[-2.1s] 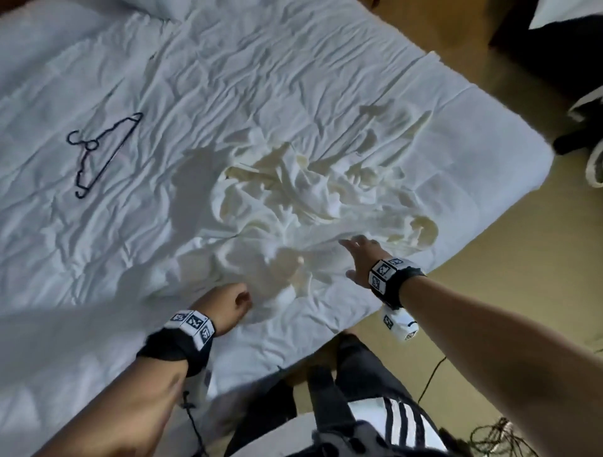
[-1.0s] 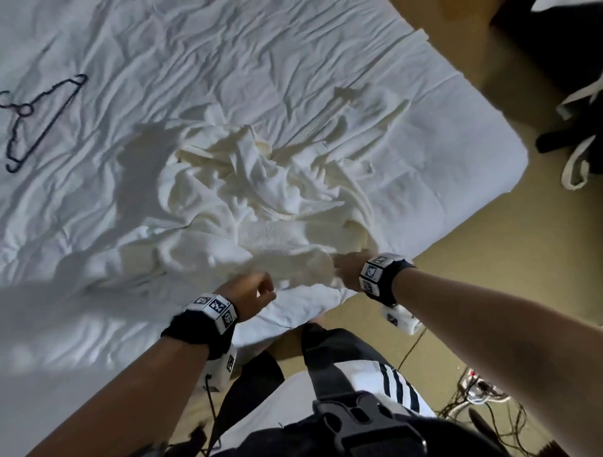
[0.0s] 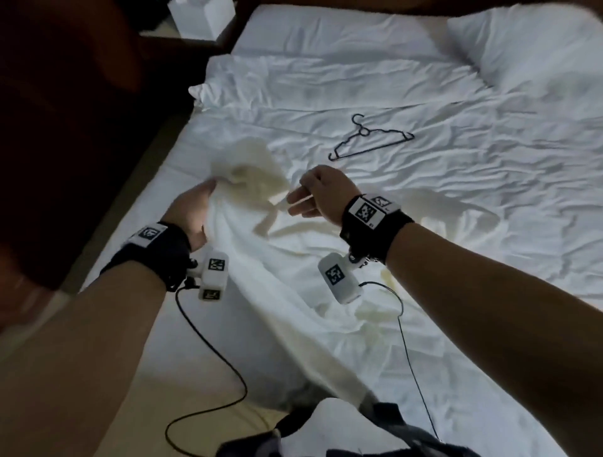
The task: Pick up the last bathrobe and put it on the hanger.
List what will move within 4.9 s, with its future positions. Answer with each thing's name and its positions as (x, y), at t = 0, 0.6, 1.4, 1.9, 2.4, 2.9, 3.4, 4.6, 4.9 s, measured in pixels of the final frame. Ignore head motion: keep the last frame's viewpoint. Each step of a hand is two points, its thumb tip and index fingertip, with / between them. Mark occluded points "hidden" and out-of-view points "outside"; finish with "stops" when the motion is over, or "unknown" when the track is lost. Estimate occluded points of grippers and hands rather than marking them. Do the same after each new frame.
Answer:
white bathrobe with red logo: (306, 264) (336, 260) (315, 224) (318, 226) (346, 244) (349, 292) (355, 335) (346, 342) (347, 361)
dark red plastic hanger: (369, 140) (369, 140) (365, 137) (341, 153) (360, 151) (373, 248) (344, 329) (270, 396) (277, 377)
left hand: (223, 179)/(237, 188) (255, 218)/(239, 220) (240, 189)/(241, 198) (238, 185)/(239, 202) (262, 184)/(261, 180) (229, 320)/(224, 317) (202, 405)/(193, 426) (221, 361)/(199, 350) (252, 386)/(254, 397)
right hand: (303, 176)/(299, 186) (350, 215)/(352, 213) (336, 172)/(336, 150) (329, 187)/(338, 188) (405, 147)/(402, 148) (431, 286)/(418, 285) (420, 286)/(403, 300) (320, 327)/(313, 338) (290, 300)/(285, 303)

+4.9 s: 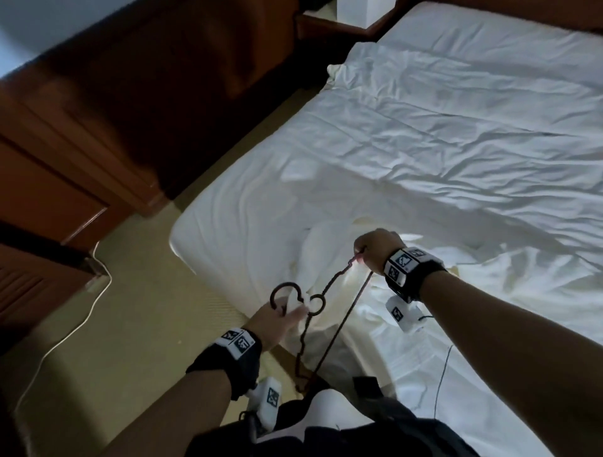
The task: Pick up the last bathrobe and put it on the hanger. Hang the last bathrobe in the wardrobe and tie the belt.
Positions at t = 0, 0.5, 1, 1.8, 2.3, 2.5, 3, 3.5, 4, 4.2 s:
white bathrobe with red logo: (396, 325) (371, 310) (341, 301) (535, 216) (583, 322) (560, 324) (466, 270) (90, 172) outside outside
dark red plastic hanger: (327, 311) (272, 272) (215, 273) outside outside outside (548, 171) hidden hidden hidden
left hand: (306, 305)/(304, 315) (261, 273)/(256, 266) (192, 259)/(196, 259) outside/(581, 34) outside (601, 208)/outside (359, 205)/(384, 189) unknown
right hand: (361, 256)/(355, 258) (318, 209)/(323, 183) (271, 272)/(272, 248) outside outside outside (563, 151)/(596, 142) unknown

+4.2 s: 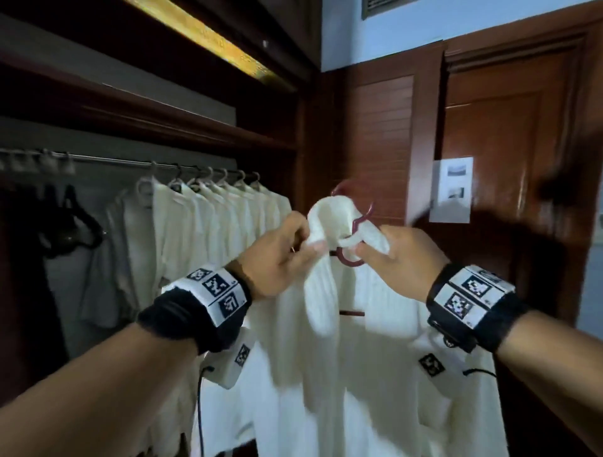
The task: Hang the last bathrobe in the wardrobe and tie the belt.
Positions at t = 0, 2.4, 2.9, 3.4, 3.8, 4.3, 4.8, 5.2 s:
white bathrobe with red logo: (349, 358) (139, 215) (158, 221) (176, 227) (169, 256) (154, 265) (155, 275) (155, 276)
dark red plastic hanger: (351, 262) (118, 170) (123, 179) (128, 189) (135, 191) (135, 191) hidden hidden
cream bathrobe on beige hanger: (170, 264) hidden hidden (210, 219) (211, 258) stops
left hand: (323, 241)/(304, 241) (131, 166)/(125, 159) unknown

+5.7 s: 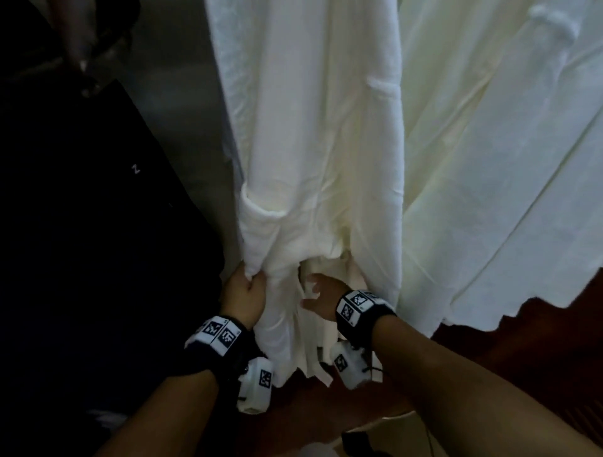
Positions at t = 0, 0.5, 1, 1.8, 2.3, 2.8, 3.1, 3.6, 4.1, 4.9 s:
white bathrobe with red logo: (306, 170) (302, 178) (330, 175) (280, 187) (307, 179) (300, 172) (302, 172) (290, 173) (279, 195) (279, 195)
white bathrobe belt: hidden hidden hidden hidden hidden hidden (291, 271) (241, 253) (215, 254) (297, 312)
left hand: (256, 268)/(263, 276) (289, 259)/(265, 244) (265, 207)/(238, 191) (226, 269)/(228, 245) (305, 274)/(294, 251) (317, 287)/(323, 284) (291, 279)/(284, 259) (228, 256)/(224, 247) (200, 258)/(197, 258) (282, 304)/(281, 306)
right hand: (299, 301)/(307, 277) (299, 294)/(311, 274) (338, 301)/(341, 318) (312, 280)/(320, 278) (348, 288)/(358, 283) (309, 323)/(328, 275) (336, 290)/(332, 275) (346, 292)/(354, 279) (369, 275)/(360, 270) (316, 323)/(305, 310)

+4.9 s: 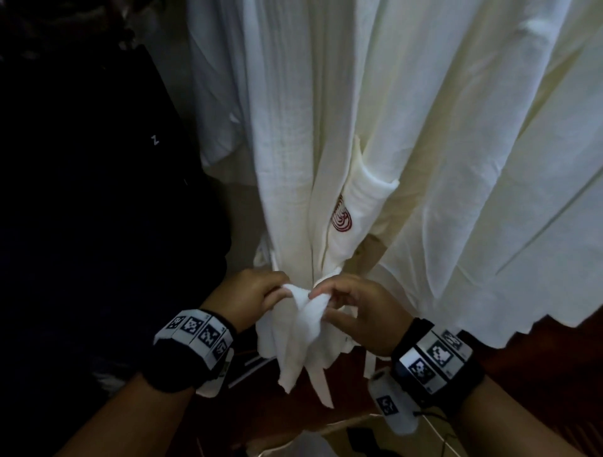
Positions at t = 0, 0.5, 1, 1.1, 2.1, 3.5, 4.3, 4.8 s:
white bathrobe belt: (303, 300) (313, 307) (304, 286) (301, 275) (298, 319) (295, 306) (306, 312) (290, 330)
left hand: (289, 291)/(287, 293) (306, 301)/(306, 313) (282, 287)/(278, 288) (274, 288)/(268, 289) (287, 324)/(280, 320) (292, 307)/(277, 309) (283, 315)/(262, 316) (285, 325)/(268, 328)
right hand: (322, 313)/(312, 299) (321, 314)/(317, 298) (331, 305)/(316, 267) (342, 272)/(327, 244) (310, 304)/(296, 303) (292, 267)/(286, 263) (367, 294)/(364, 275) (281, 297)/(270, 296)

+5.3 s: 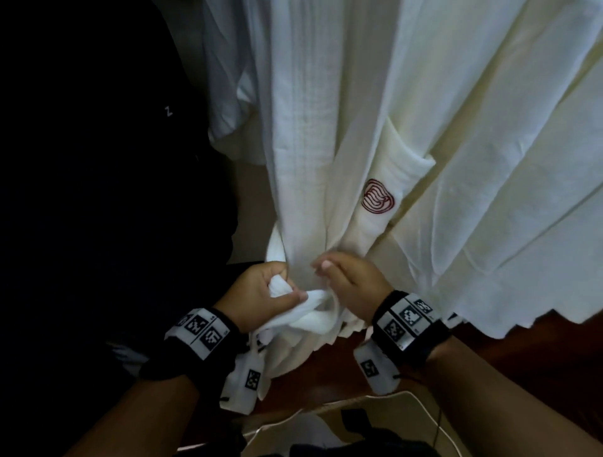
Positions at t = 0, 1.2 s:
white bathrobe belt: (303, 306) (314, 230)
left hand: (308, 295)/(280, 294) (241, 221)/(232, 223)
right hand: (325, 263)/(316, 270) (400, 262)/(400, 281)

